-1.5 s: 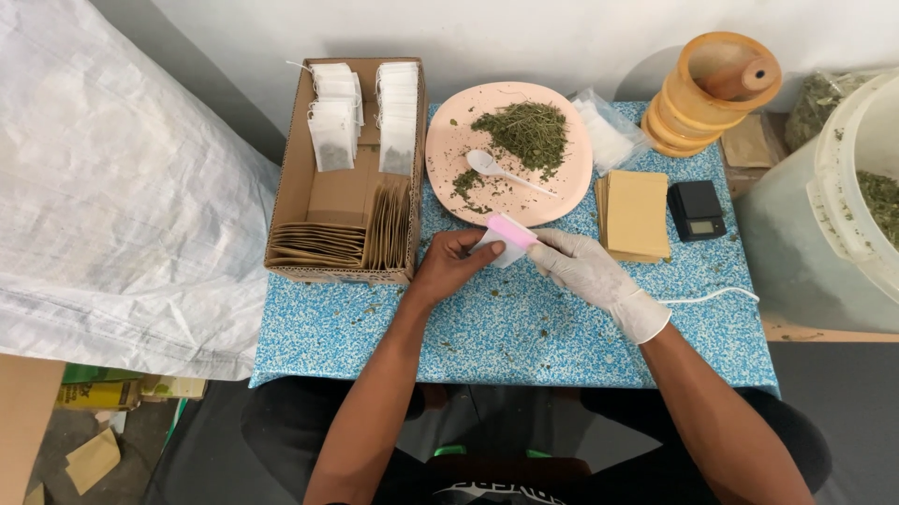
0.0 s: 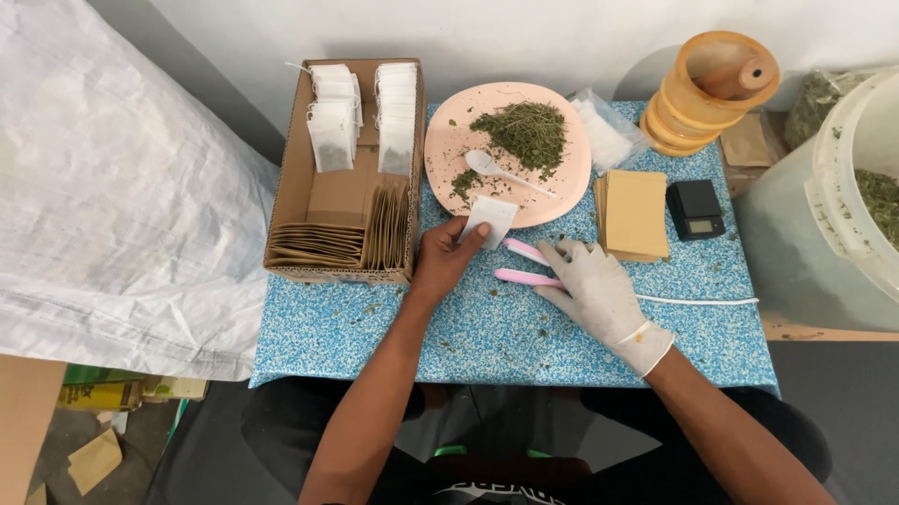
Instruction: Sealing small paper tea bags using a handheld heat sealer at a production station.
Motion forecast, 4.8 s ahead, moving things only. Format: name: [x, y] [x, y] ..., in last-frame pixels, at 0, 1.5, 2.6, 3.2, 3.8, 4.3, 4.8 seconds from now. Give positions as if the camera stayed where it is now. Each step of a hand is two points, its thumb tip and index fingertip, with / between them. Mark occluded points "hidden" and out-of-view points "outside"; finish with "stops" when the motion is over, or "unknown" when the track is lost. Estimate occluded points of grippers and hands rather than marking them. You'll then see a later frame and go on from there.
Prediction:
white filled tea bag: [489, 222] [488, 222] [487, 223] [490, 228] [505, 232] [521, 247] [520, 253]
brown kraft paper pouch: [635, 213] [635, 213] [635, 212] [645, 188] [562, 220] [518, 258] [524, 255]
left hand: [487, 224]/[493, 224] [485, 223]/[492, 229] [485, 228]/[481, 245] [488, 233]/[490, 243] [502, 238]/[506, 231] [517, 252]/[521, 246] [520, 256]/[524, 249]
right hand: [541, 291]/[539, 247] [622, 258]/[616, 228] [687, 204]/[671, 214] [670, 216]/[665, 202] [603, 212]/[584, 214] [555, 239]/[546, 237] [521, 247]/[491, 206]

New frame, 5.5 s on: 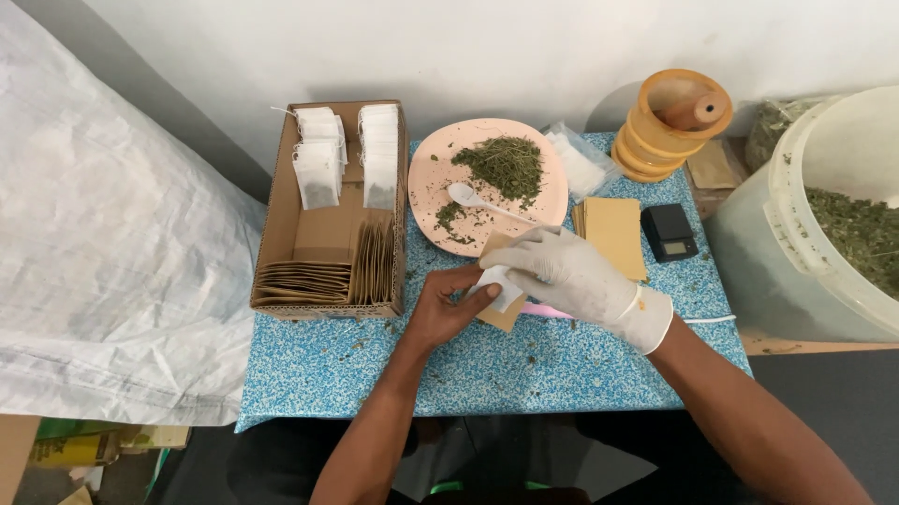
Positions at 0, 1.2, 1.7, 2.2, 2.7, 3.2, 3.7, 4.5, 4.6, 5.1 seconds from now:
white filled tea bag: [500, 288] [532, 285] [525, 290] [537, 303] [539, 308] [541, 314] [548, 331] [546, 334] [544, 335] hidden
brown kraft paper pouch: [504, 285] [488, 285] [481, 273] [493, 288] [497, 293] [497, 317] [498, 343] [513, 314] stops
left hand: [501, 286]/[506, 277] [460, 279]/[476, 286] [495, 283]/[490, 244] [509, 307]/[513, 261] [490, 273]/[511, 259] [497, 282]/[503, 279] [525, 307]/[524, 302] [532, 338]/[547, 264] [533, 338]/[543, 265] [539, 347]/[540, 266]
right hand: [511, 271]/[483, 260] [512, 277]/[516, 266] [506, 261]/[511, 262] [507, 271]/[516, 279] [509, 273]/[523, 282] [514, 266]/[526, 292] [521, 305]/[527, 308] [541, 305]/[539, 313] [535, 305]/[535, 312] [523, 288]/[513, 291]

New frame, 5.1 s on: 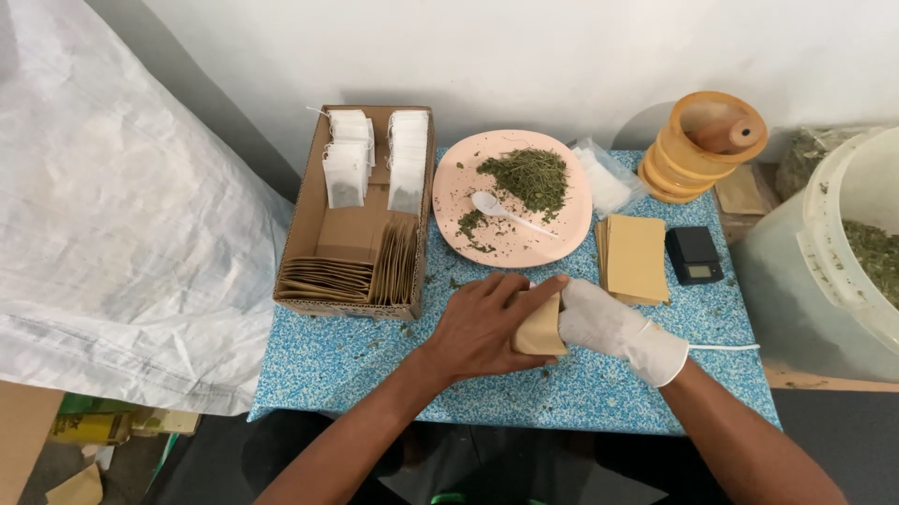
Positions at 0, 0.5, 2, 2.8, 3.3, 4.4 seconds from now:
white filled tea bag: hidden hidden [545, 274] [530, 280] [519, 280] [502, 294]
brown kraft paper pouch: [534, 325] [529, 322] [519, 311] [507, 306] [500, 303] [491, 303]
left hand: [557, 361]/[565, 280] [562, 363]/[558, 273] [561, 344]/[517, 261] [547, 329]/[498, 262] [539, 317]/[490, 263] [521, 306]/[486, 280]
right hand: [542, 301]/[531, 303] [542, 309]/[556, 316] [543, 284]/[533, 262] [531, 290]/[515, 270] [521, 288]/[524, 266] [511, 296]/[503, 291]

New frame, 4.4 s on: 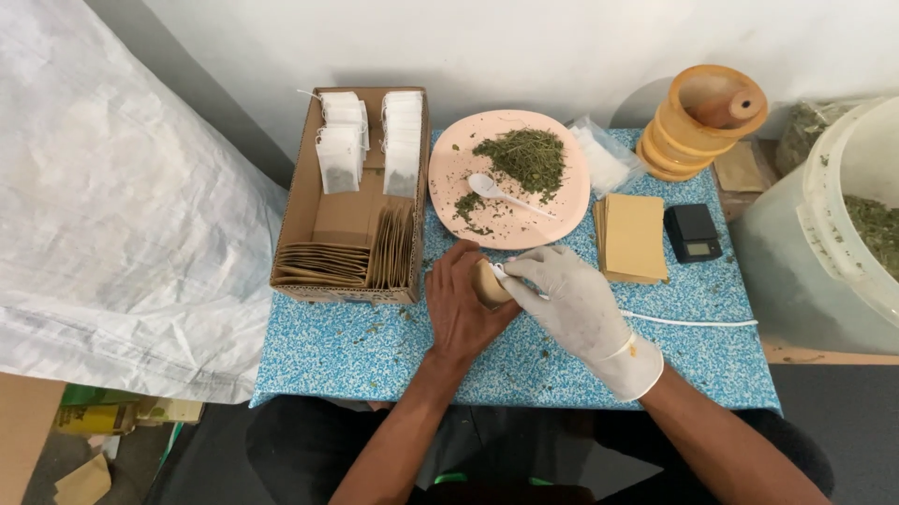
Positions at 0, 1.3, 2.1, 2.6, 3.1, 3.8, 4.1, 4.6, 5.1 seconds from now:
brown kraft paper pouch: [489, 285] [488, 285] [485, 283] [497, 285] [511, 316] [512, 320] [506, 321] [514, 329] [515, 330]
left hand: [520, 287]/[483, 261] [515, 282]/[483, 261] [513, 283]/[485, 262] [530, 297]/[500, 251] [531, 351]/[550, 283] [521, 373]/[536, 264] [514, 375]/[534, 269] [519, 385]/[529, 262] [526, 384]/[539, 258]
right hand: [509, 276]/[501, 271] [501, 275]/[492, 258] [501, 289]/[497, 280] [514, 287]/[506, 275] [536, 313]/[524, 311] [524, 331]/[536, 337] [527, 325]/[538, 335] [520, 347]/[548, 349] [521, 343]/[569, 353]

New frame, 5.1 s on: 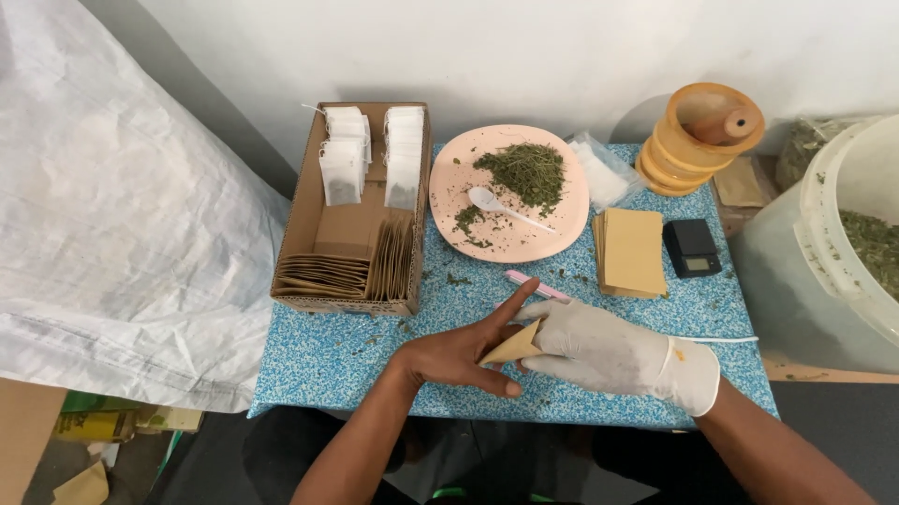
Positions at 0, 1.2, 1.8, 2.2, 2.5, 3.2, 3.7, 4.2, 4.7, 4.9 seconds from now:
brown kraft paper pouch: [513, 344] [511, 304] [517, 283] [522, 289] [523, 296] [523, 304] [521, 314] [521, 324] [525, 331] [525, 336]
left hand: [522, 399]/[538, 273] [515, 331]/[519, 258] [521, 295]/[533, 278] [529, 299]/[530, 286] [520, 299]/[526, 290] [517, 297]/[521, 299] [512, 295]/[513, 306] [500, 294]/[501, 301] [510, 294]/[516, 297] [505, 298]/[506, 304]
right hand: [518, 357]/[566, 368] [559, 299]/[546, 243] [518, 307]/[512, 287] [515, 303]/[514, 293] [521, 303]/[516, 296] [521, 304]/[518, 296] [525, 305]/[521, 298] [535, 309]/[533, 315] [529, 299]/[524, 309] [539, 300]/[535, 305]

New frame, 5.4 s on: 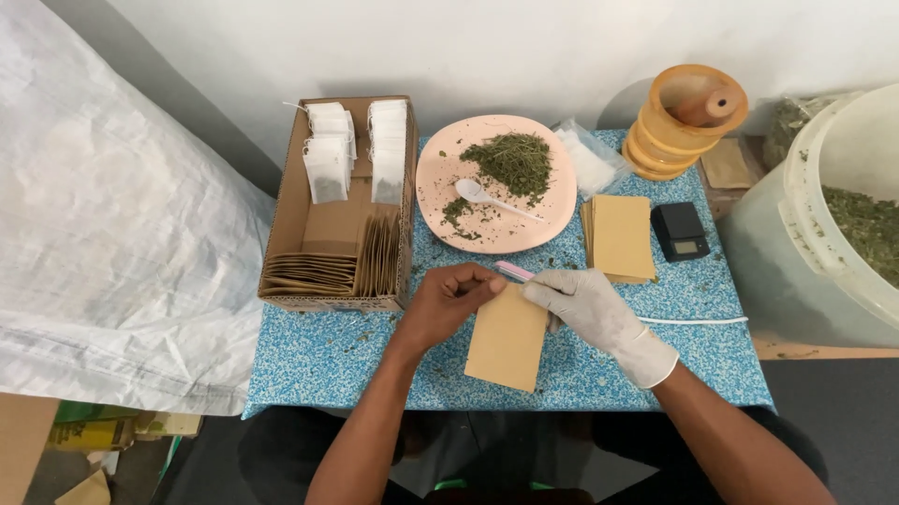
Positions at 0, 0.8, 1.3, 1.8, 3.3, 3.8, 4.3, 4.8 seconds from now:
pink handheld heat sealer: [545, 290] [545, 290] [544, 296] [568, 289] [528, 278] stops
brown kraft paper pouch: [508, 334] [495, 287] [479, 277] [476, 278] [496, 292] [495, 292] [494, 301] [493, 305]
left hand: [502, 282]/[509, 283] [496, 280]/[503, 278] [479, 266]/[487, 262] [476, 262]/[487, 268] [500, 282]/[500, 292] [493, 286]/[494, 266] stops
right hand: [525, 287]/[522, 298] [544, 263]/[541, 248] [533, 318]/[540, 268] [561, 308]/[561, 276] [516, 288]/[517, 258] [519, 292]/[520, 263] [516, 290]/[516, 263] [511, 291]/[509, 270]

